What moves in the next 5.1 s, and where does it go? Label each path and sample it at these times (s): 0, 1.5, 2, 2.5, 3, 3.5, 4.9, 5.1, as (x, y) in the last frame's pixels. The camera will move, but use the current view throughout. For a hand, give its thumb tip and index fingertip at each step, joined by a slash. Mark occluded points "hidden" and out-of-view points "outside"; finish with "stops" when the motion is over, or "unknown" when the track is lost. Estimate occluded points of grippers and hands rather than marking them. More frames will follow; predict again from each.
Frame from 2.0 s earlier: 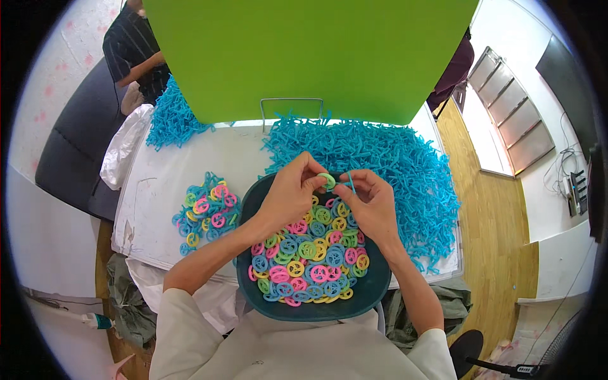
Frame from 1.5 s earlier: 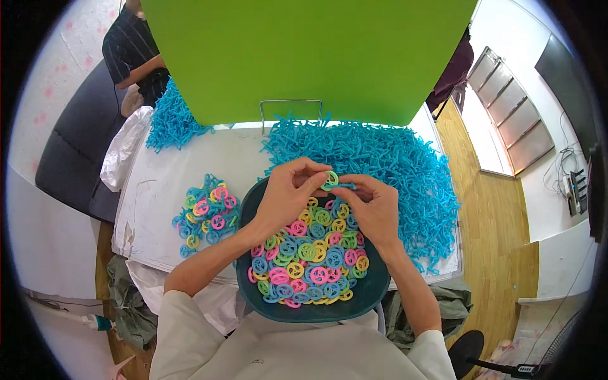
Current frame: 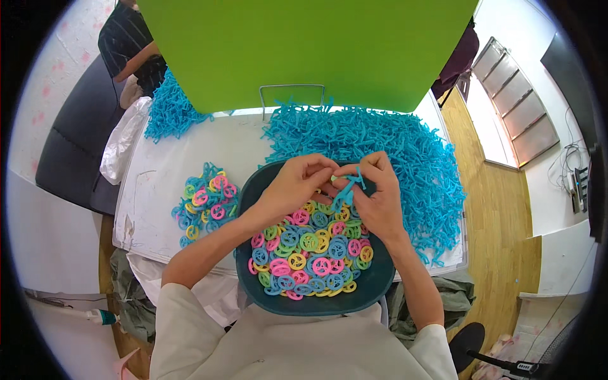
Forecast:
blue plastic toy bicycle frame: (348, 188) (345, 175) (353, 170) (353, 170) (354, 170) (228, 155) hidden hidden
green plastic toy wheel: (334, 178) (362, 180) (358, 186) (354, 193) (292, 180) (233, 168) hidden hidden
green plastic toy wheel: hidden (322, 168) (332, 168) (339, 168) (329, 166) (220, 148) hidden hidden
left hand: (335, 172)/(342, 172) (325, 167)/(320, 166) (324, 163)/(330, 156) (330, 169)/(337, 160) (322, 163)/(323, 150) (217, 144)/(221, 141) (318, 203)/(324, 195) (312, 206)/(318, 198)
right hand: (350, 185)/(344, 170) (338, 181)/(340, 177) (342, 176)/(343, 173) (353, 169)/(346, 175) (345, 174)/(347, 169) (335, 189)/(330, 178) (356, 165)/(356, 160) (350, 171)/(353, 166)

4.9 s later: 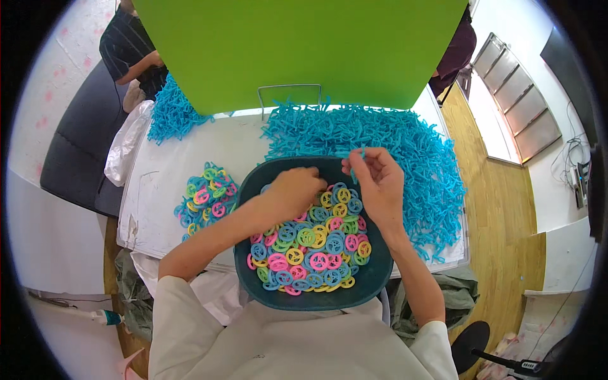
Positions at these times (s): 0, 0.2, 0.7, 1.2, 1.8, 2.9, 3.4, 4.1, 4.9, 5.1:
blue plastic toy bicycle frame: (353, 160) (347, 162) (345, 163) (346, 161) (348, 167) (346, 169) (340, 166) (342, 163) (346, 165) (346, 166)
green plastic toy wheel: hidden hidden (320, 153) (323, 164) (325, 169) (325, 168) (322, 163) (323, 164) (329, 162) (329, 163)
left hand: (317, 199)/(322, 191) (311, 202)/(317, 195) (315, 151)/(316, 150) (324, 165)/(325, 161) (325, 166)/(328, 165) (327, 174)/(322, 168) (319, 165)/(323, 157) (315, 158)/(323, 150) (323, 162)/(330, 154) (323, 161)/(329, 155)
right hand: (351, 159)/(351, 155) (345, 166)/(348, 161) (340, 170)/(343, 156) (338, 169)/(339, 158) (339, 176)/(337, 166) (337, 176)/(334, 159) (336, 175)/(336, 158) (339, 167)/(339, 160) (341, 168)/(341, 166) (341, 168)/(339, 168)

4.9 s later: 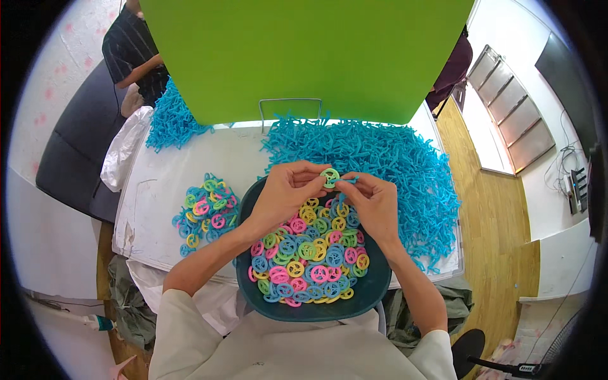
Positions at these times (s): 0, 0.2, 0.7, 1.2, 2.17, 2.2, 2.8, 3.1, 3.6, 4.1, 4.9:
blue plastic toy bicycle frame: (346, 180) (345, 181) (346, 182) (329, 196) (345, 189) (345, 189) (342, 194) (346, 187) (351, 183) (352, 183) hidden
green plastic toy wheel: (330, 178) (329, 178) (330, 176) (335, 185) hidden hidden hidden hidden (346, 201) hidden hidden
green plastic toy wheel: hidden hidden hidden hidden (320, 181) (320, 181) (319, 184) (322, 185) (333, 180) (329, 180) hidden
left hand: (324, 178)/(331, 169) (324, 177)/(330, 171) (324, 176)/(330, 169) (325, 182)/(332, 180) (315, 177)/(315, 177) (316, 176)/(316, 176) (315, 180)/(314, 181) (316, 179)/(317, 180) (323, 180)/(332, 175) (320, 179)/(328, 174) (202, 182)/(205, 171)
right hand: (341, 184)/(340, 181) (342, 183)/(339, 183) (339, 183)/(340, 178) (338, 189)/(334, 180) (340, 192)/(343, 185) (339, 193)/(342, 185) (333, 200)/(337, 197) (334, 195)/(336, 193) (345, 181)/(338, 185) (342, 185)/(345, 184) (330, 195)/(326, 194)

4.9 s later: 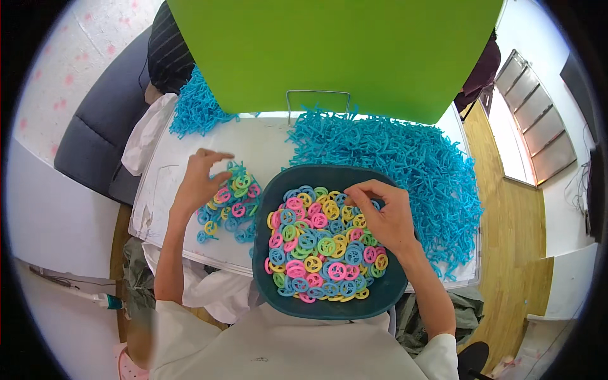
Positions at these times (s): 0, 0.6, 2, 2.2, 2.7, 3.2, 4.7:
left hand: (225, 169)/(228, 158) (307, 125)/(309, 120) (351, 176)/(352, 172) (352, 177)/(355, 170) (354, 175)/(352, 175) (350, 173)/(347, 172) (354, 174)/(360, 171)
right hand: (355, 191)/(351, 190) (358, 192)/(356, 186) (375, 178)/(379, 175) (373, 178)/(377, 174) (364, 187)/(368, 182) (364, 183)/(366, 174) (370, 182)/(373, 176)

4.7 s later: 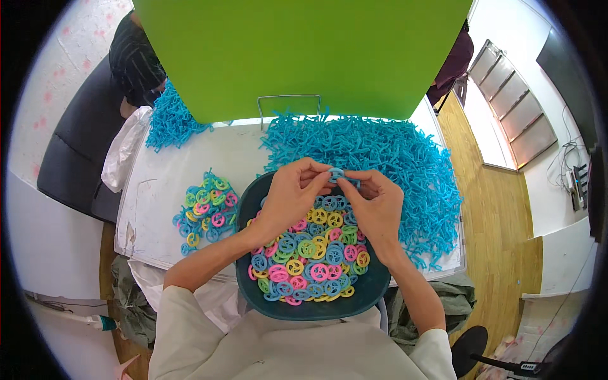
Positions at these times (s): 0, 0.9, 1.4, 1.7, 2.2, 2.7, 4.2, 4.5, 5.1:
blue plastic toy bicycle frame: (351, 180) (358, 170) (357, 172) (351, 179) (340, 185) (348, 176) (297, 156) (196, 191) hidden
light blue plastic toy wheel: (335, 175) hidden hidden hidden hidden hidden (309, 173) (204, 199) hidden
light blue plastic toy wheel: hidden hidden (326, 179) (323, 174) (319, 181) (328, 181) (273, 156) (185, 190) hidden
left hand: (328, 176)/(334, 172) (329, 212)/(336, 196) (325, 182)/(330, 175) (321, 170)/(328, 164) (313, 176)/(317, 175) (316, 177)/(333, 168) (277, 163)/(283, 145) (190, 191)/(193, 182) (268, 160)/(271, 145)
right hand: (344, 182)/(347, 176) (354, 176)/(356, 169) (353, 178)/(357, 172) (345, 185)/(348, 179) (339, 190)/(341, 185) (341, 184)/(339, 182) (334, 191)/(331, 182) (332, 190)/(330, 187) (332, 190)/(330, 187)

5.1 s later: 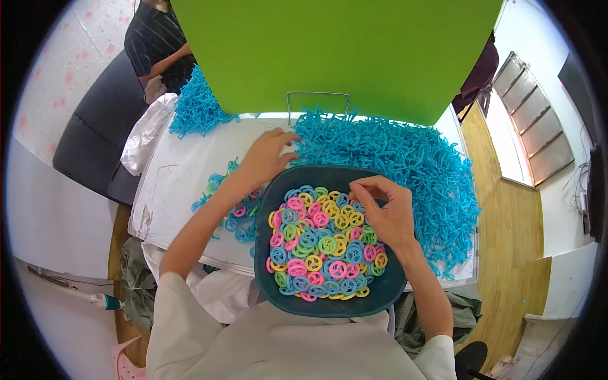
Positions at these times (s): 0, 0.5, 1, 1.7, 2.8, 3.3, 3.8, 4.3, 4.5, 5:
blue plastic toy bicycle frame: hidden hidden (347, 165) (386, 173) (366, 179) (373, 175) (377, 165) (392, 175) (383, 178) (374, 178)
yellow plastic toy wheel: hidden hidden hidden hidden (350, 175) (362, 171) (360, 170) (389, 198) stops
left hand: (293, 155)/(298, 140) (311, 163)/(315, 155) (339, 142)/(341, 147) (345, 215)/(349, 205) (346, 171)/(347, 173) (350, 175)/(362, 164) (349, 175)/(357, 164) (350, 209)/(358, 198) (348, 221)/(354, 213) (351, 169)/(348, 169)
right hand: (356, 189)/(354, 186) (357, 187)/(354, 185) (361, 186)/(375, 153) (377, 177)/(382, 164) (365, 185)/(367, 183) (377, 171)/(370, 177) (371, 170)/(370, 164) (386, 167)/(378, 152) (370, 173)/(362, 166) (365, 182)/(365, 171)

